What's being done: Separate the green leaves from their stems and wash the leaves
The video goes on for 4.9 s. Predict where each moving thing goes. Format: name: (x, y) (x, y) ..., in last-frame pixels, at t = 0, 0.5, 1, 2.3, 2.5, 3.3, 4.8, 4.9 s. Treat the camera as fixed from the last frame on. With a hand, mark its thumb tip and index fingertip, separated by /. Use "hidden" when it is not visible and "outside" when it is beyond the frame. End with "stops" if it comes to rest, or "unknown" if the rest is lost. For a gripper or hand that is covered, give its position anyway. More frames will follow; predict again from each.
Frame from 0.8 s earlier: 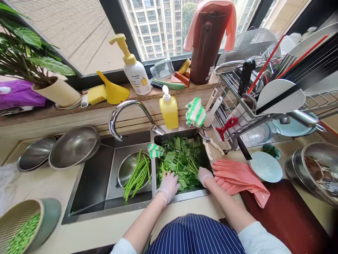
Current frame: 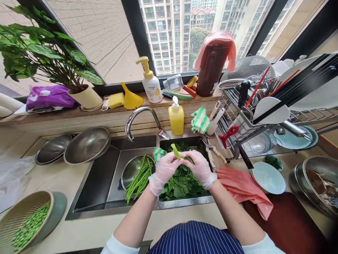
green vegetable stalk: (177, 153) (169, 158) (162, 154) (152, 159) (152, 158) (154, 160) (170, 161) (171, 161)
left hand: (182, 159)/(183, 156) (174, 160)/(175, 159) (165, 154)/(167, 155) (151, 156)/(153, 156) (147, 153)/(148, 154) (155, 157)/(155, 157) (175, 164)/(175, 160) (177, 164)/(176, 160)
right hand: (183, 160)/(182, 156) (183, 154)/(180, 157) (176, 154)/(175, 159) (176, 161)/(177, 167) (174, 167)/(175, 174) (172, 166)/(172, 170) (175, 159)/(175, 158) (174, 161)/(175, 161)

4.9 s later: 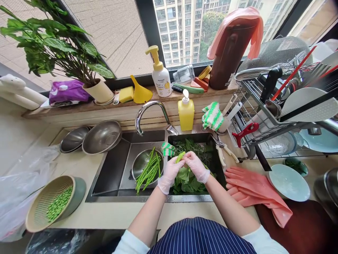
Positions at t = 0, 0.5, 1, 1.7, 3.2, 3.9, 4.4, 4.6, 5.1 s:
green vegetable stalk: (180, 157) (169, 162) (151, 159) hidden hidden hidden hidden hidden hidden
green vegetable stalk: hidden hidden hidden (200, 157) (159, 151) (158, 151) (173, 150) (174, 153) (178, 160)
left hand: (186, 160)/(185, 156) (175, 162)/(174, 162) (155, 163)/(154, 160) (197, 157)/(200, 156) (178, 159)/(178, 160) (179, 157)/(177, 158) (181, 163)/(180, 162) (183, 166)/(180, 164) (181, 175)/(180, 173)
right hand: (183, 157)/(184, 157) (182, 166)/(179, 167) (208, 174)/(209, 171) (205, 158)/(204, 151) (191, 157)/(188, 162) (181, 165)/(181, 169) (189, 158)/(185, 160) (181, 164)/(177, 162) (178, 180)/(174, 181)

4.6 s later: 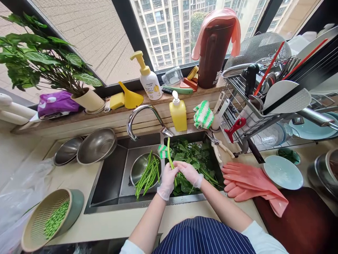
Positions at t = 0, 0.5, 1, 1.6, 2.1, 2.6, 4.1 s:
green vegetable stalk: (170, 155) (175, 161) (173, 160) (147, 161) hidden hidden hidden
green vegetable stalk: hidden hidden hidden hidden (202, 170) (182, 148) (164, 157)
left hand: (180, 167)/(177, 165) (179, 176)/(177, 175) (178, 175)/(177, 176) (150, 175)/(150, 172) (187, 179)/(191, 170) (185, 154)/(186, 151) (170, 154)/(170, 156)
right hand: (177, 165)/(173, 163) (176, 181)/(173, 182) (180, 174)/(178, 179) (202, 167)/(200, 165) (207, 171)/(206, 171) (192, 154)/(190, 146) (182, 163)/(181, 167)

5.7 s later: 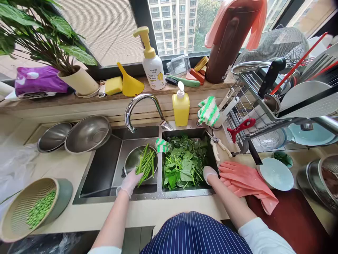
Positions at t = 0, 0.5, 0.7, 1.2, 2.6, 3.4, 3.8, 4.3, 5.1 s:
green vegetable stalk: hidden (200, 161) (197, 161) (171, 146) (171, 189) (173, 155) (175, 154) (170, 161) (166, 159)
left hand: (143, 171)/(140, 170) (174, 164)/(174, 158) (192, 167)/(195, 159) (174, 147)/(175, 145) (171, 186)/(175, 184) (177, 158)/(177, 158) (181, 159)/(180, 159) (170, 157)/(169, 157) (172, 158)/(169, 158)

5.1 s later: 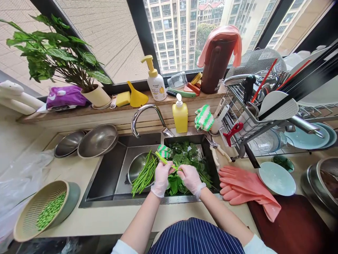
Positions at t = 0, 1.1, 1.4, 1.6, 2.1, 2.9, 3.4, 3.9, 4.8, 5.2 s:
green vegetable stalk: (167, 162) (165, 166) (166, 168) (150, 167) hidden hidden hidden hidden hidden hidden
sprig of green leaves: hidden hidden hidden (190, 176) (184, 180) (177, 171) hidden hidden hidden hidden
green vegetable stalk: hidden hidden hidden hidden hidden hidden hidden (200, 176) (177, 184) (179, 168)
left hand: (172, 161)/(170, 162) (166, 162)/(165, 164) (166, 165)/(165, 167) (152, 165)/(151, 167) (177, 174)/(177, 172) (176, 177)/(173, 175) (184, 189)/(185, 179) (184, 182)/(185, 176) (180, 179)/(188, 174) (173, 171)/(174, 166)
right hand: (180, 169)/(181, 172) (180, 173)/(179, 176) (185, 168)/(183, 172) (192, 162)/(189, 165) (186, 164)/(184, 167) (182, 169)/(183, 160) (204, 179)/(204, 178) (204, 177)/(203, 178) (184, 171)/(182, 171) (196, 154)/(194, 156)

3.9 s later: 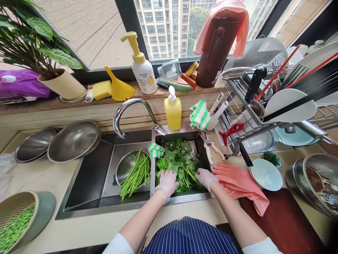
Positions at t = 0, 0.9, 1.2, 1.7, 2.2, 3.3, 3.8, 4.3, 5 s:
green vegetable stalk: (194, 175) (171, 191) (172, 173) (160, 169) (169, 178) (150, 184) (137, 187) (163, 171) (161, 171)
left hand: (177, 182)/(178, 175) (173, 186)/(182, 180) (165, 176)/(167, 170) (156, 167)/(155, 172) (166, 181)/(164, 183) unknown
right hand: (197, 175)/(197, 176) (177, 174)/(175, 175) (190, 156)/(188, 157) (183, 168)/(181, 167) (190, 171)/(189, 171) outside (145, 176)/(150, 172) (171, 171)/(170, 168) (165, 169)/(167, 173)

